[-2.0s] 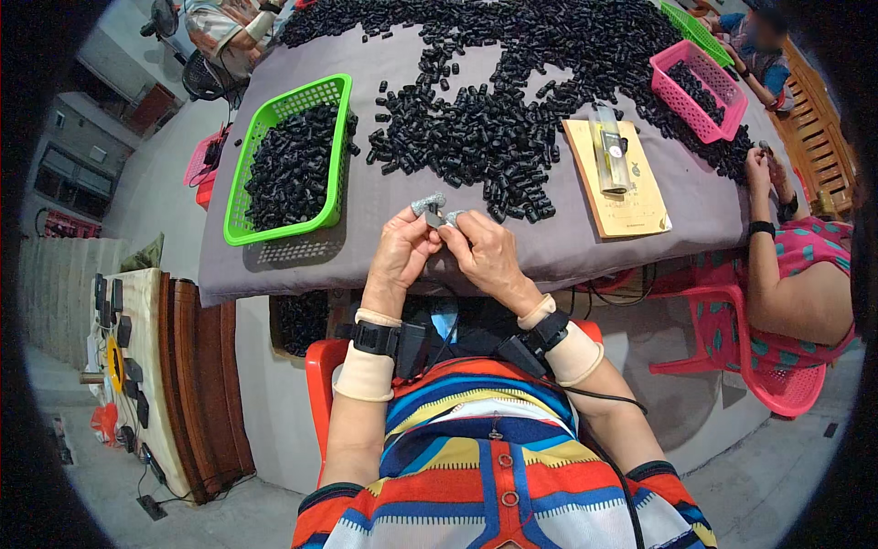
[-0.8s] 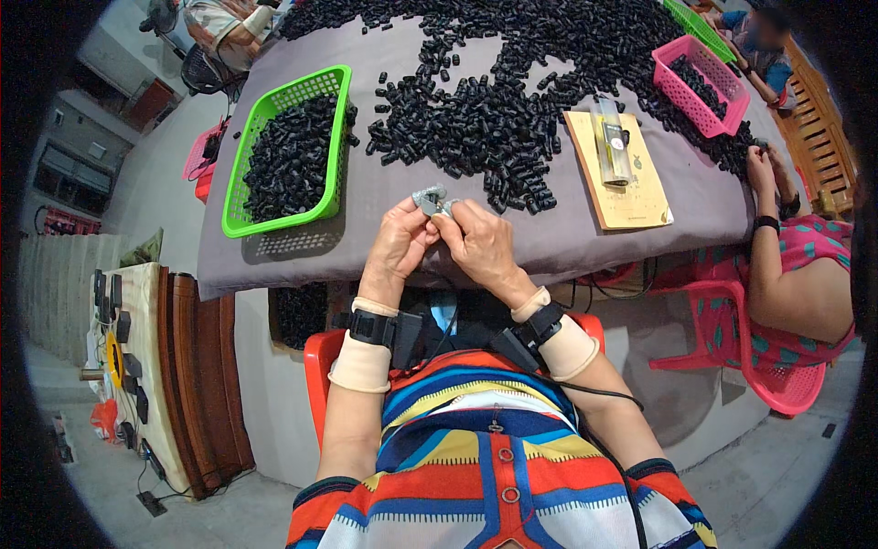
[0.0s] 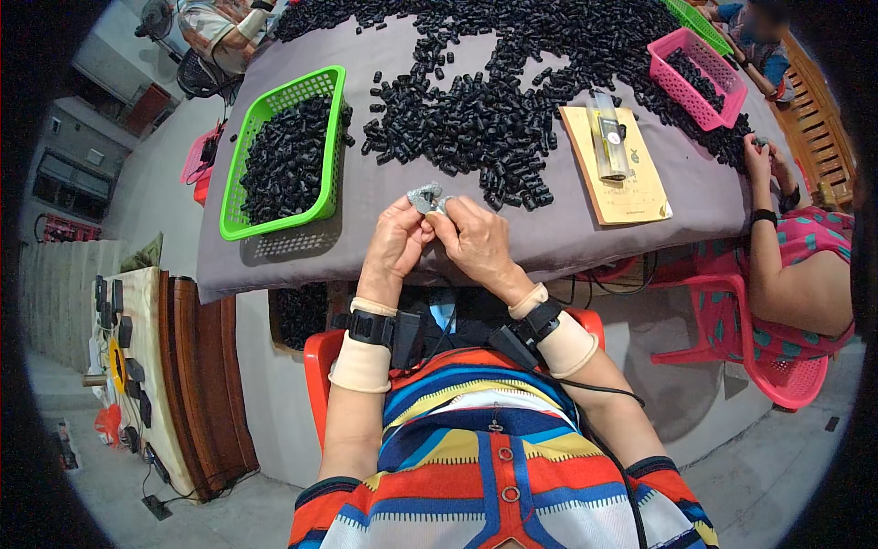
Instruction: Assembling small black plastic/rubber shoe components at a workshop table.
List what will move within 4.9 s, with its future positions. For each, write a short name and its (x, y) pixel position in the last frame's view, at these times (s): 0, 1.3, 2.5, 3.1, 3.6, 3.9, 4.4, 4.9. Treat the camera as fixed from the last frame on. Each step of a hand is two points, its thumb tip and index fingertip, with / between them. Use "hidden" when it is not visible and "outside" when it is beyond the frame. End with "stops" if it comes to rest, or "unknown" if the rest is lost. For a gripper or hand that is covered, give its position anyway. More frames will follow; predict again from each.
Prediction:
left hand: (423, 201)/(432, 191) (418, 199)/(429, 195) (412, 201)/(422, 193) (411, 201)/(421, 189) (415, 200)/(425, 189) (417, 200)/(427, 190) (423, 201)/(428, 189) (441, 211)/(430, 202)

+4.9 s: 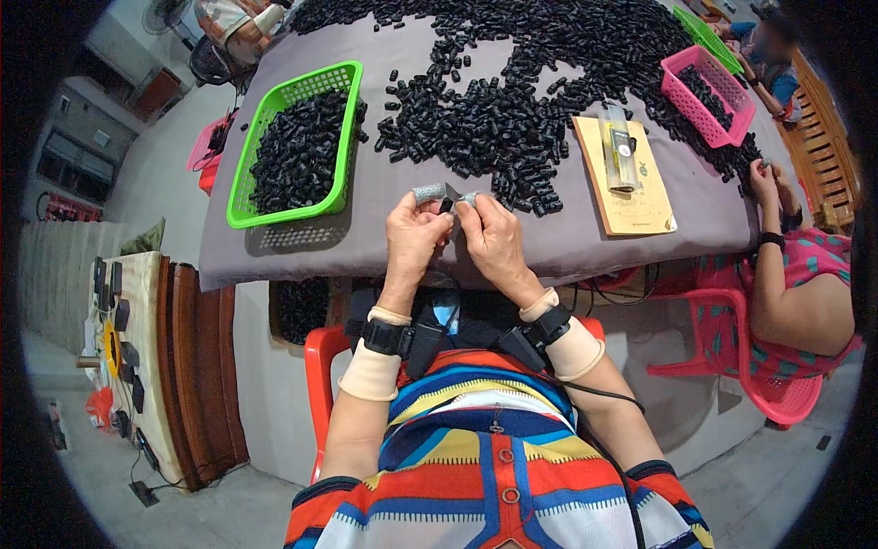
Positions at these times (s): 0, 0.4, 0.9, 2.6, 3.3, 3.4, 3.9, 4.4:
small trimming knife with blue handle: (460, 198) (469, 199) (482, 198) (488, 196) (452, 206) (447, 212) stops
left hand: (451, 212)/(441, 202) (456, 216)/(452, 209) (455, 212)/(458, 203) (461, 177)/(469, 158) (431, 199)/(440, 189) stops
right hand: (462, 206)/(473, 215) (462, 207)/(477, 212) (468, 205)/(480, 208) (473, 205)/(479, 207) (463, 212)/(473, 223) (460, 215)/(470, 223) (454, 220)/(465, 225) (451, 220)/(463, 223)

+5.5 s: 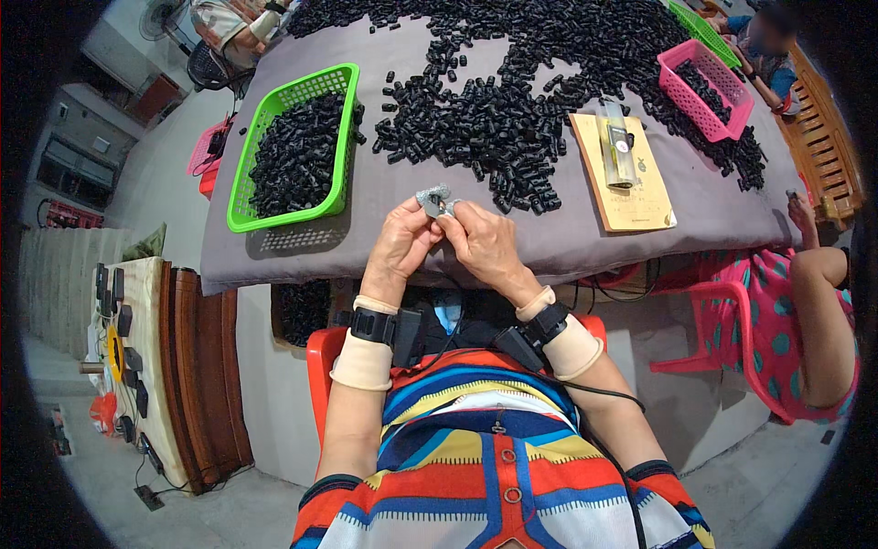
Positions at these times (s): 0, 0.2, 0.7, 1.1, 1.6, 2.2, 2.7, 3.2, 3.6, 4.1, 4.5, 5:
small trimming knife with blue handle: (439, 211) (439, 211) (437, 210) (436, 210) (436, 212) (436, 212) (437, 212) (462, 196) (481, 183) (492, 179) (480, 185) (445, 211)
small black cylindrical component: (436, 199) (437, 200) (437, 199) (436, 199) (435, 200) (435, 199) (435, 200) (405, 192) hidden hidden hidden hidden
left hand: (432, 203)/(440, 194) (432, 202)/(440, 193) (432, 201)/(441, 192) (431, 203)/(441, 193) (430, 205)/(440, 192) (429, 205)/(439, 194) (429, 204)/(439, 193) (398, 191)/(401, 176) (404, 161)/(403, 146) (478, 171)/(463, 164) (439, 198)/(444, 185) (430, 203)/(436, 181)

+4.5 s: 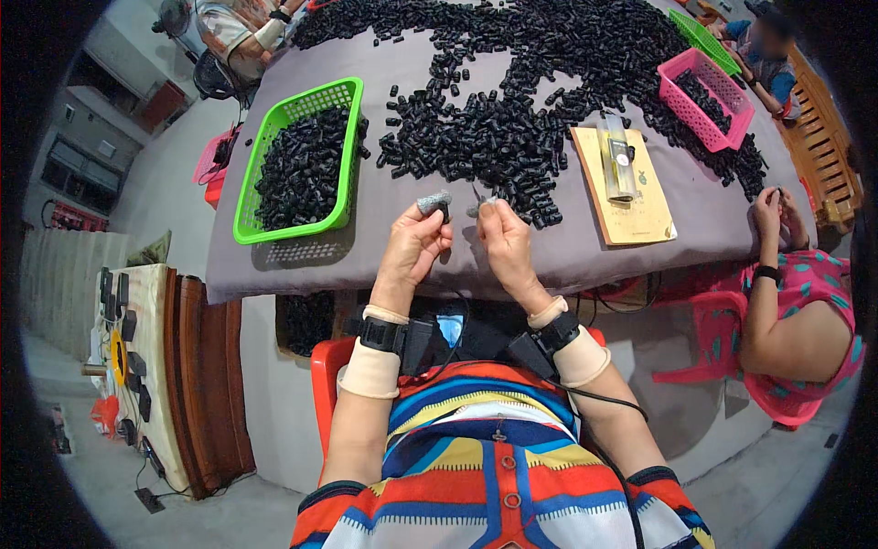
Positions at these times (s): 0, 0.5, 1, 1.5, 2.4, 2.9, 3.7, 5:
small trimming knife with blue handle: (481, 200) (446, 227) (465, 215) (462, 214) (443, 228) (470, 207) (520, 189) (505, 190)
small black cylindrical component: (444, 213) (438, 214) (447, 221) (451, 220) (438, 215) (362, 184) hidden hidden
left hand: (441, 213)/(446, 201) (432, 218)/(438, 196) (441, 219)/(447, 205) (443, 220)/(448, 208) (432, 219)/(442, 206) (362, 188)/(361, 173) (504, 202)/(486, 197) (491, 211)/(487, 200)
right hand: (483, 205)/(483, 226) (456, 233)/(467, 238) (467, 225)/(477, 235) (467, 222)/(478, 233) (452, 235)/(464, 237) (472, 217)/(483, 233) (530, 189)/(517, 212) (510, 196)/(507, 214)

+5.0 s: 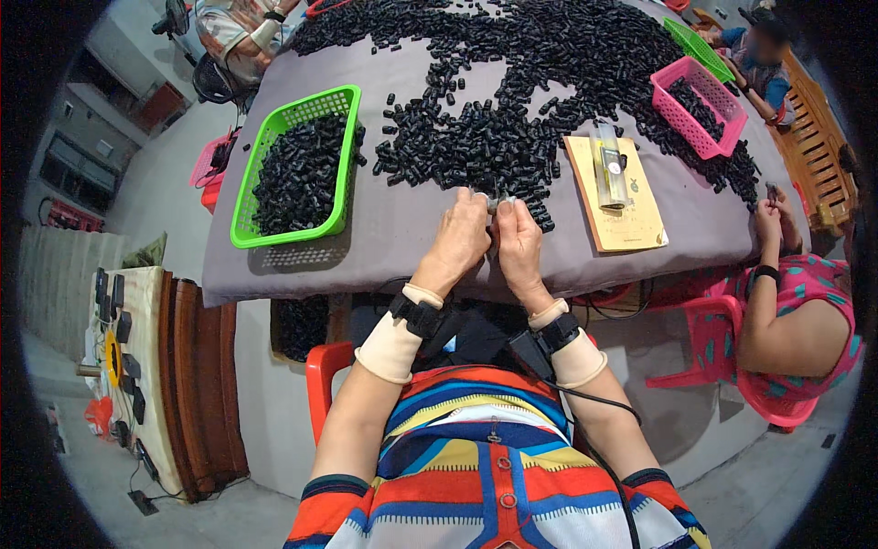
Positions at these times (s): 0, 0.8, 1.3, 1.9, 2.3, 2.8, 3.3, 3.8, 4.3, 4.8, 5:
small trimming knife with blue handle: (499, 198) (467, 215) (443, 236) stops
left hand: (485, 218)/(481, 207) (435, 222)/(442, 211) stops
right hand: (504, 203)/(501, 222) (468, 226)/(480, 238) (456, 241)/(463, 243) (453, 240)/(462, 244) (449, 241)/(461, 245) stops

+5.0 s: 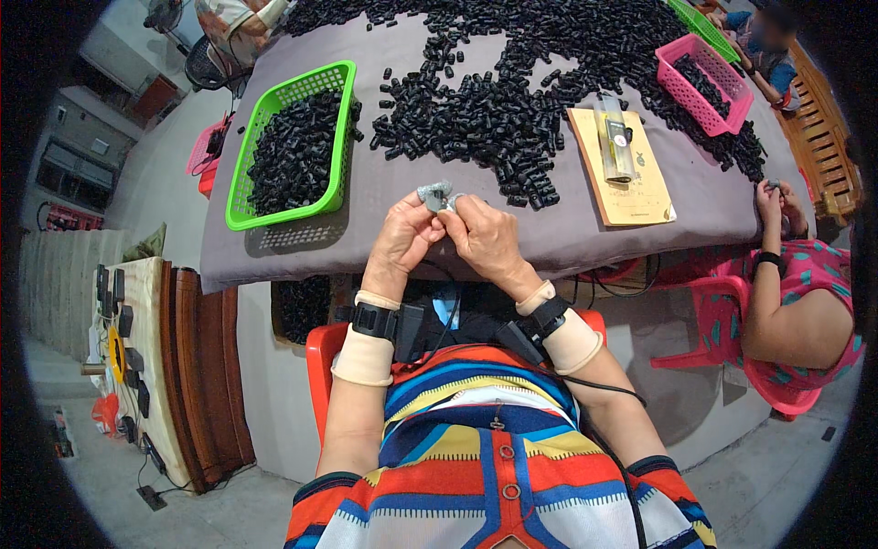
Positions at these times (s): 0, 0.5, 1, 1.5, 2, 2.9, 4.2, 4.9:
small trimming knife with blue handle: (439, 206) (479, 186) (509, 182) (480, 182) (446, 209) stops
small black cylindrical component: hidden hidden (481, 205) (445, 198) stops
left hand: (434, 198)/(442, 188) (380, 178)/(377, 163) (473, 206)/(475, 191) (445, 199)/(450, 190) (432, 197)/(439, 183) (433, 199)/(442, 188) stops
right hand: (445, 213)/(460, 217) (481, 193)/(486, 210) (520, 173)/(504, 195) (487, 186)/(489, 208) (457, 215)/(468, 219) (451, 214)/(465, 217) stops

